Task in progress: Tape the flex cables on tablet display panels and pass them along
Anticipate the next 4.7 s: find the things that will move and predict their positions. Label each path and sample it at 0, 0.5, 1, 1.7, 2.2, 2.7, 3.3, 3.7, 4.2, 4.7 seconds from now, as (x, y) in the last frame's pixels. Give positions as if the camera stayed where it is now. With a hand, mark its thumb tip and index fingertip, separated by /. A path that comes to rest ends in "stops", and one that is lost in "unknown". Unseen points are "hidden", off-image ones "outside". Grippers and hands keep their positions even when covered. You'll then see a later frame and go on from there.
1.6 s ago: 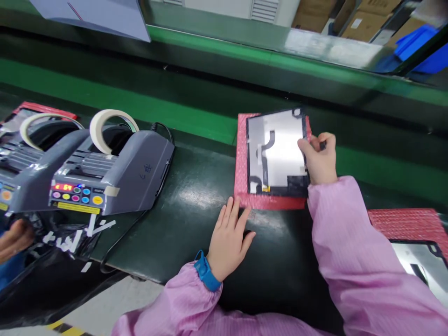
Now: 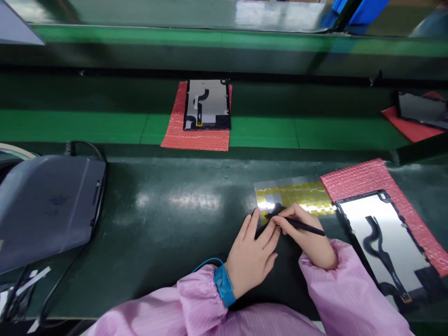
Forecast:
tablet display panel: (423, 109) (423, 109) (423, 109) (423, 109) (423, 109) (385, 85) hidden hidden (164, 205) (168, 204)
pink bubble wrap sheet: (416, 121) (416, 121) (416, 121) (416, 121) (416, 121) (384, 92) hidden hidden (168, 207) (173, 203)
black tweezers: (298, 224) (297, 220) (299, 222) (306, 216) (349, 135) (348, 123) (340, 63) (278, 174) (249, 226) (238, 232)
left hand: (277, 254)/(280, 227) (278, 254)/(280, 229) (279, 254)/(280, 227) (279, 254)/(281, 227) (270, 248)/(279, 232) (234, 200)/(249, 203) (249, 164)/(259, 135) (86, 166)/(69, 137) (176, 215)/(173, 197) (180, 260)/(166, 237)
right hand: (274, 217)/(280, 223) (274, 214)/(280, 220) (276, 213)/(283, 221) (287, 210)/(293, 221) (347, 121)/(351, 132) (342, 104)/(346, 110) (256, 55)/(321, 27) unknown

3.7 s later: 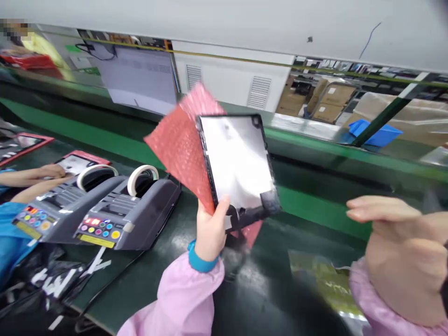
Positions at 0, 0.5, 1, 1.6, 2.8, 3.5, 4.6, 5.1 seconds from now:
tablet display panel: (238, 168) (245, 232) (242, 234) (247, 234) (247, 235) (248, 235) (248, 240) (248, 240)
pink bubble wrap sheet: (196, 157) (234, 235) (227, 237) stops
black tweezers: (333, 235) (298, 277) (280, 285) (279, 281) (279, 282) (279, 282) (300, 286) (297, 281)
left hand: (230, 196)/(218, 178) (233, 246)/(227, 230) (220, 294)/(222, 262) (235, 297)/(240, 279) (235, 298)/(241, 282) (235, 300)/(246, 284) (103, 264)/(105, 277) (107, 254)/(109, 264)
right hand: (417, 244)/(421, 250) (288, 263)/(282, 273) (267, 279)/(273, 289) (263, 275)/(269, 285) (263, 275)/(270, 286) (262, 275)/(269, 284) (291, 272)/(283, 275) (292, 273)/(284, 278)

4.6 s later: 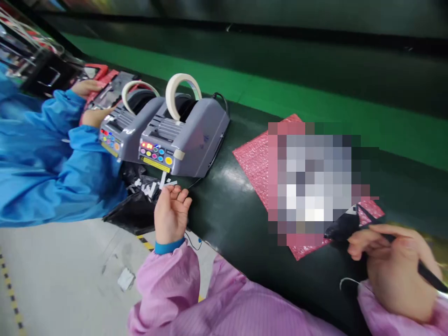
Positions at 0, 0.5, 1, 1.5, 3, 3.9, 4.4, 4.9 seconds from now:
tablet display panel: (318, 185) (318, 185) (318, 185) (316, 180) (312, 178) (334, 117) (352, 67) (352, 67)
pink bubble wrap sheet: (301, 185) (301, 185) (301, 185) (301, 185) (301, 185) (318, 101) (326, 61) (326, 61)
black tweezers: (410, 257) (401, 248) (381, 246) outside (355, 146) outside outside outside
white tape strip: (163, 179) (165, 177) (332, 235) (372, 206) (297, 175) (405, 84) stops
left hand: (162, 181)/(168, 190) (162, 174)/(168, 182) (310, 262)/(323, 242) (308, 222)/(308, 195) (306, 215)/(306, 190) (301, 210)/(305, 189) (343, 251)/(355, 233) (373, 279)/(388, 261)
right hand: (394, 236)/(372, 233) (397, 238)/(370, 235) (344, 248)/(364, 246) (394, 209)/(446, 228) (319, 150)/(351, 149) unknown

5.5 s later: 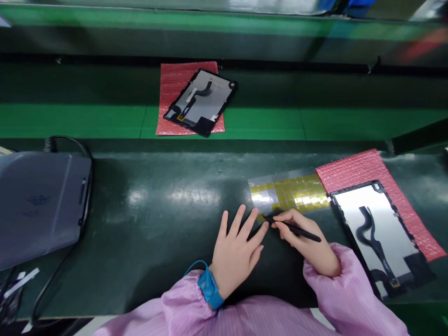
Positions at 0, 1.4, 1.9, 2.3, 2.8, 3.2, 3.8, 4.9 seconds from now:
tablet display panel: (379, 237) (379, 237) (379, 237) (379, 237) (379, 237) (379, 237) (435, 268) (185, 237)
pink bubble wrap sheet: (374, 198) (374, 198) (374, 198) (374, 198) (374, 198) (439, 227) outside (178, 215)
black tweezers: (293, 229) hidden (313, 214) (302, 220) outside outside hidden (293, 252)
white tape strip: outside outside outside (147, 217) (201, 166) (341, 288) (342, 214) (88, 238)
left hand: (263, 244)/(268, 224) (95, 303)/(119, 269) outside (131, 240)/(137, 236) (210, 205)/(213, 176) (309, 280)/(346, 286) (400, 310)/(336, 212) (153, 249)/(110, 231)

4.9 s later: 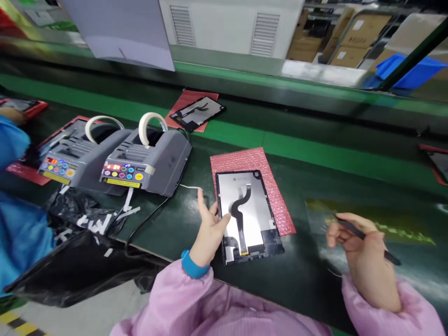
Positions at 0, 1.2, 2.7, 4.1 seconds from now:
tablet display panel: (247, 215) (246, 210) (239, 207) (242, 210)
pink bubble wrap sheet: (252, 192) (245, 186) stops
black tweezers: (364, 237) (280, 253) (277, 221) (257, 178)
white tape strip: (190, 188) (227, 268) (254, 246) (235, 215)
left hand: (227, 212)/(197, 191) (236, 263)/(239, 247) (241, 269)/(253, 246) (243, 249)/(246, 231)
right hand: (366, 228)/(342, 224) (269, 249)/(271, 257) (254, 243)/(283, 240) (227, 201)/(246, 188)

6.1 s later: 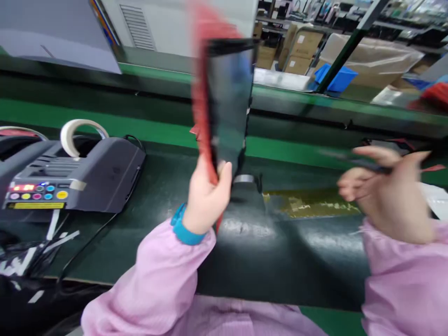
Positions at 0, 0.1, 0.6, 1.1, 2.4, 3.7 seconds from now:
tablet display panel: (230, 107) (211, 149) (223, 192) stops
pink bubble wrap sheet: (204, 107) (210, 169) (227, 208) (228, 201) (223, 201) (220, 198)
black tweezers: (361, 163) (318, 182) (298, 200) (293, 204) (276, 212) (250, 220)
left hand: (231, 164)/(221, 140) (221, 171)/(209, 153) (215, 196)/(207, 183) (226, 235)/(221, 201) (206, 239)/(213, 221) (213, 242)/(221, 230)
right hand: (423, 151)/(355, 157) (349, 171)/(314, 173) (285, 194)/(289, 198) (277, 199)/(281, 204) (261, 212)/(266, 214) (232, 221)/(237, 223)

